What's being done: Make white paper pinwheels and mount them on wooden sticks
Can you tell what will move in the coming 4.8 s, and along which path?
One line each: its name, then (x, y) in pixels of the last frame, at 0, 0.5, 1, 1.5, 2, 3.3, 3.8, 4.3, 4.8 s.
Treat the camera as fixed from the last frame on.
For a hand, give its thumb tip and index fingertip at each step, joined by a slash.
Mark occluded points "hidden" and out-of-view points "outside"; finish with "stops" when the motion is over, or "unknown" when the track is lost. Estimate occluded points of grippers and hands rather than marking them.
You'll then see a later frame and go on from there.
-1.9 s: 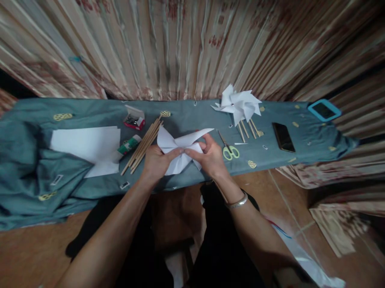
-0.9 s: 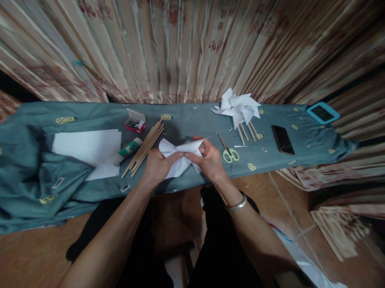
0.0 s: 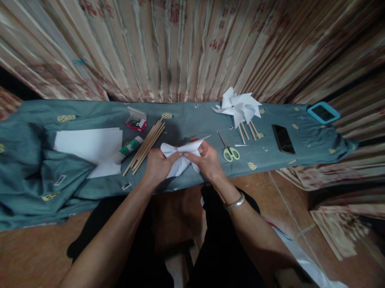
white paper pinwheel: (183, 154) (183, 154) (182, 150) (182, 151) (183, 152) (186, 157) (193, 164) (197, 167) (203, 165)
wooden stick: hidden hidden hidden hidden hidden hidden hidden (153, 137) (183, 156)
wooden stick: hidden hidden hidden hidden hidden hidden hidden (158, 141) (169, 140)
left hand: (183, 153)/(180, 153) (186, 152)/(180, 152) (182, 150)/(178, 152) (183, 152)/(179, 151) (183, 153)/(179, 152) (185, 156)/(181, 156) (152, 144)/(154, 142) (153, 147)/(153, 147) (187, 160)/(183, 161)
right hand: (183, 154)/(191, 142) (183, 154)/(190, 143) (183, 150)/(189, 139) (184, 151)/(190, 140) (184, 153)/(190, 141) (188, 157)/(193, 146) (199, 166)/(202, 149) (204, 167)/(208, 149) (219, 169)/(224, 147)

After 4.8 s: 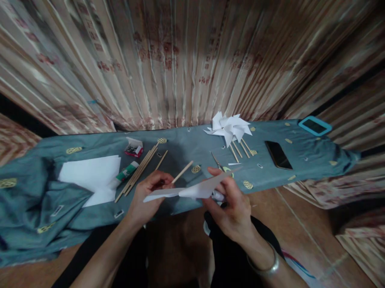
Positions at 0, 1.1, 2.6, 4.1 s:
white paper pinwheel: (188, 191) (195, 188) (194, 192) (190, 200)
wooden stick: (173, 182) (182, 185) (183, 188) (175, 183)
left hand: (176, 186)/(174, 186) (178, 190)/(181, 193) (181, 193)/(185, 200) (177, 185)/(180, 187)
right hand: (204, 195)/(205, 173) (213, 188)/(218, 168) (209, 190)/(214, 172) (204, 201)/(196, 192)

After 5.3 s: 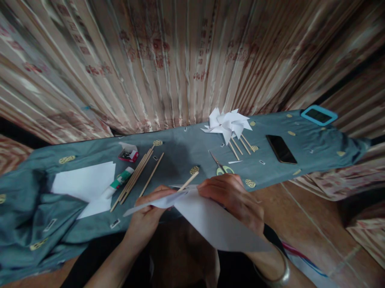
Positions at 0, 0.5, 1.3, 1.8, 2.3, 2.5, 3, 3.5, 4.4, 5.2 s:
white paper pinwheel: (191, 202) (192, 199) (193, 199) (194, 194) (195, 179) (194, 178) (196, 182) (196, 181) (191, 181) (186, 187)
wooden stick: (179, 190) (190, 185) (190, 185) (192, 183) (174, 192) (172, 192) (168, 195) (167, 191) (161, 191) (151, 222)
left hand: (175, 198)/(179, 198) (173, 202)/(172, 208) (175, 201)/(174, 205) (171, 199)/(173, 203) (171, 194)/(176, 192) (171, 194)/(175, 193) (170, 198)/(174, 195) (169, 194)/(172, 193) (164, 194)/(168, 192) (168, 213)/(166, 209)
right hand: (212, 203)/(198, 195) (213, 198)/(201, 189) (211, 198)/(203, 190) (207, 197)/(204, 188) (198, 181)/(200, 176) (196, 180)/(197, 173) (198, 186)/(199, 178) (197, 185)/(200, 175) (192, 183)/(193, 176) (188, 190)/(189, 183)

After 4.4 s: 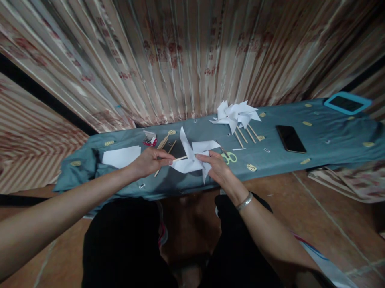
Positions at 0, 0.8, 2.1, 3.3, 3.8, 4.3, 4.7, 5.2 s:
white paper pinwheel: (194, 156) (191, 162) (190, 166) (184, 178) stops
wooden stick: (172, 161) (165, 180) (179, 190) (188, 199) (189, 200) (189, 203) stops
left hand: (174, 163)/(177, 163) (176, 175)/(176, 175) (183, 188)/(183, 196) (190, 193)/(190, 199) (192, 194)/(191, 200) (191, 195)/(194, 197) (193, 197)/(194, 201) (192, 197)/(195, 198)
right hand: (194, 156)/(197, 153) (192, 162)/(194, 159) (190, 165)/(193, 163) (192, 178)/(186, 173) (194, 173)/(188, 170) (194, 176)/(188, 171) stops

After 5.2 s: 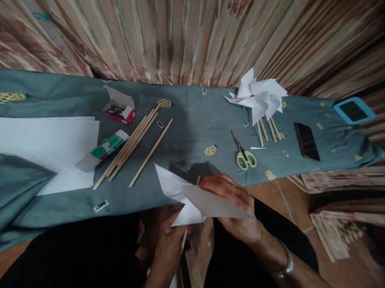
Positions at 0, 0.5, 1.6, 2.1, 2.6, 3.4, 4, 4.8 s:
white paper pinwheel: (191, 199) (191, 200) (192, 195) (194, 176) (195, 181) (194, 178) stops
right hand: (207, 199)/(200, 190) (209, 199)/(200, 191) (209, 192)/(201, 189) (197, 178)/(195, 174) unknown

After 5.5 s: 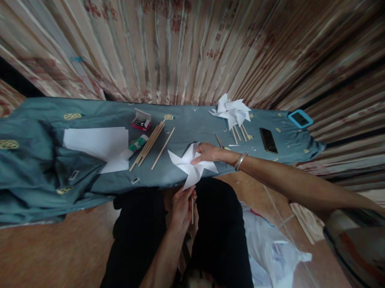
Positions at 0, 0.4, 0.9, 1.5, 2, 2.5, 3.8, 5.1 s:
white paper pinwheel: (191, 163) (191, 163) (190, 163) (190, 164) (191, 161) (190, 147) (190, 112) (201, 117)
wooden stick: (192, 197) (193, 196) (193, 197) (194, 196) (193, 193) (192, 183) (191, 143) (196, 146)
left hand: (198, 185)/(194, 185) (198, 184)/(196, 186) (197, 186)/(198, 188) (198, 185)/(201, 187) (199, 187)/(198, 186) (198, 176)/(197, 175) (196, 141)/(193, 141) (202, 148)/(195, 146)
right hand: (192, 164)/(197, 162) (191, 165)/(197, 163) (191, 164)/(195, 163) (191, 165)/(194, 163) (189, 162)/(202, 162) (219, 133)/(214, 141) (189, 156)/(190, 162) (213, 136)/(211, 140)

